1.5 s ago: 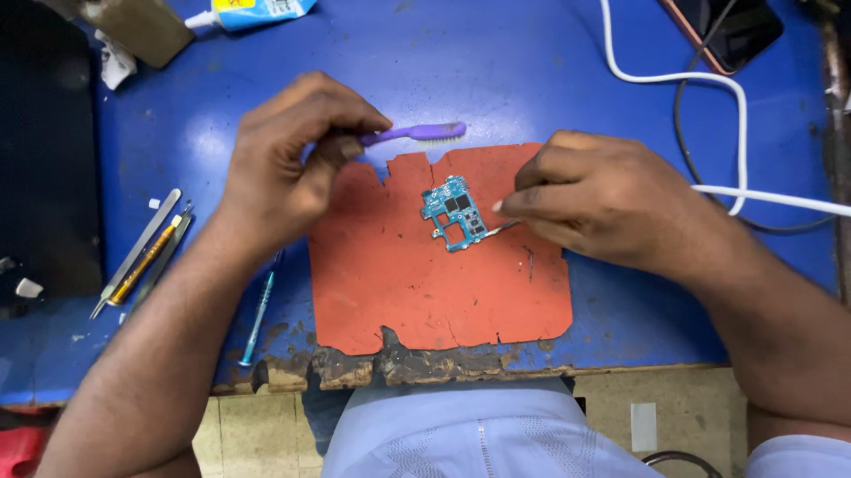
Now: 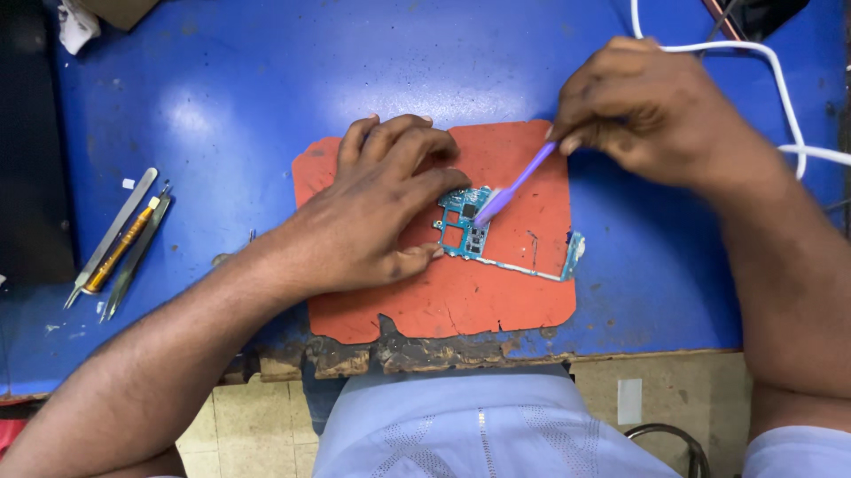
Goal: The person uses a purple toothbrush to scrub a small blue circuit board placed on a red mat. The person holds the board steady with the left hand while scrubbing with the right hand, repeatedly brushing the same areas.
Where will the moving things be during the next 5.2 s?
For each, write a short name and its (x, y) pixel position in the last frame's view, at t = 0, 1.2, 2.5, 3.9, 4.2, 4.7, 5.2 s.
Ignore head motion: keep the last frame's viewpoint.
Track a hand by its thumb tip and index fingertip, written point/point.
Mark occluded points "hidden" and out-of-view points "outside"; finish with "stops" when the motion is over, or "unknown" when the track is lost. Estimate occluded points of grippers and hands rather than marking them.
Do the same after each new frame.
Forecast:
purple toothbrush: (521, 178) (502, 195) (500, 174) (496, 224) (490, 215) (513, 171) (498, 176)
right hand: (567, 149)/(566, 132) (551, 168)/(534, 166) (550, 154)/(534, 148) (558, 179)/(530, 177) (560, 176)/(537, 167) (559, 156)/(537, 148) (555, 157)/(530, 151)

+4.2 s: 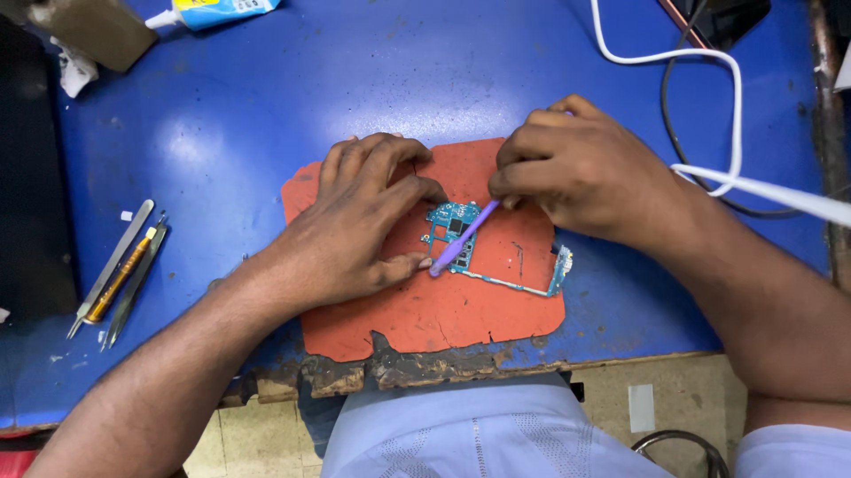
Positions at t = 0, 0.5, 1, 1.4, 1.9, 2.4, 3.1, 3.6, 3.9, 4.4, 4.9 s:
purple toothbrush: (473, 226) (493, 182) (479, 187) (488, 180) (478, 196) (489, 194) (486, 210) (499, 203) (495, 220) (486, 202) (499, 184)
right hand: (539, 184)/(515, 176) (537, 164)/(515, 158) (533, 166)/(508, 161) (531, 162)/(511, 156) (528, 168)/(508, 160) (531, 170)/(517, 167) (541, 174)/(520, 169) (548, 183)/(524, 176) (545, 192)/(517, 188) (530, 170)/(512, 166) (538, 164)/(517, 158)

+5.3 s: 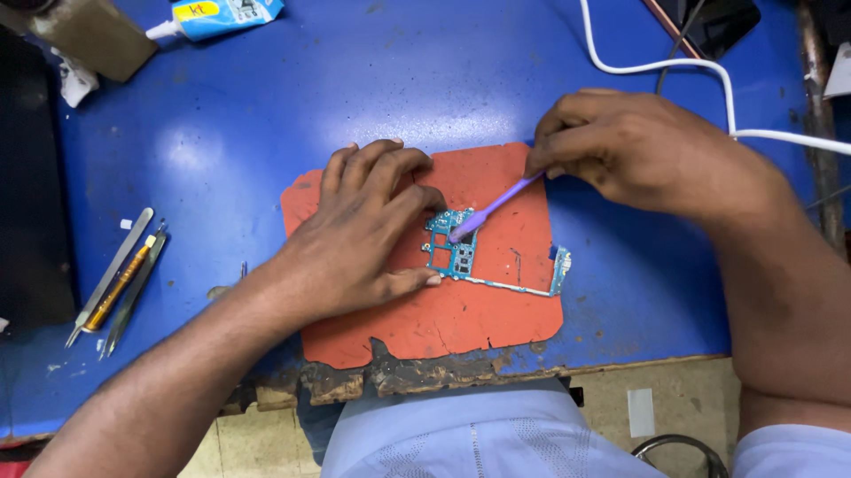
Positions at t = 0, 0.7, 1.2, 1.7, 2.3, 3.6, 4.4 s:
purple toothbrush: (504, 199) (483, 217) (503, 198) (471, 208) (477, 209) (506, 227) (497, 232)
left hand: (431, 285)/(435, 202) (443, 292)/(431, 209) (433, 287)/(428, 203) (432, 287)/(423, 206) stops
right hand: (570, 175)/(543, 163) (565, 213)/(533, 199) (572, 192)/(546, 172) (555, 206)/(521, 192) (555, 203)/(526, 195) (574, 218)/(548, 210) (577, 221)/(553, 211)

